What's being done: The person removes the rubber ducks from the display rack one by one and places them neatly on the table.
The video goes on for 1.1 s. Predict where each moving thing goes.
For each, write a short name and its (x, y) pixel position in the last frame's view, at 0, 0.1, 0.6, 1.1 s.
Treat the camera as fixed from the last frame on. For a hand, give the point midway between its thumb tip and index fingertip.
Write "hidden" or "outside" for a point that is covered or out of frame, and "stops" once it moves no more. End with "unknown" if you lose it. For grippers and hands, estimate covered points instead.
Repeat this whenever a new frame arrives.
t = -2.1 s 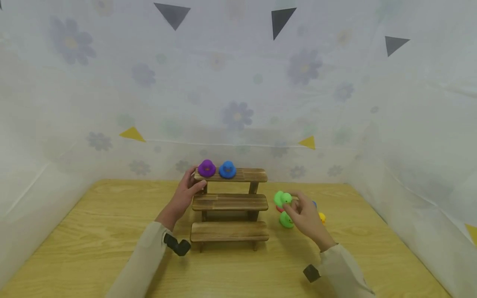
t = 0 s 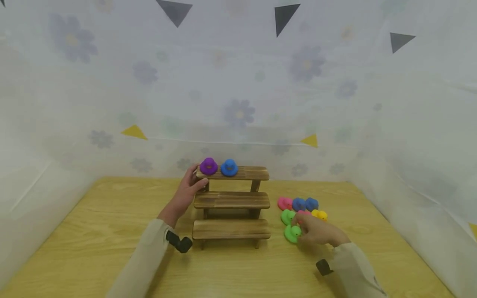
right hand: (299, 234) (299, 234) (298, 231) (277, 210)

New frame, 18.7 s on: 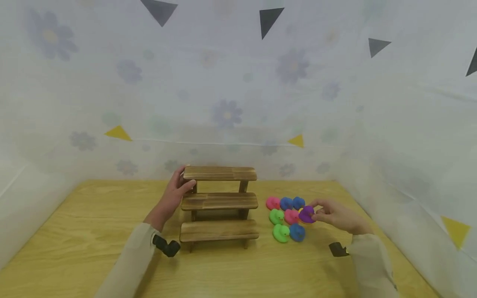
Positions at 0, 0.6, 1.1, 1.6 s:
purple rubber duck: (307, 214) (313, 228) stops
right hand: (312, 214) (318, 228) (319, 229) (315, 212)

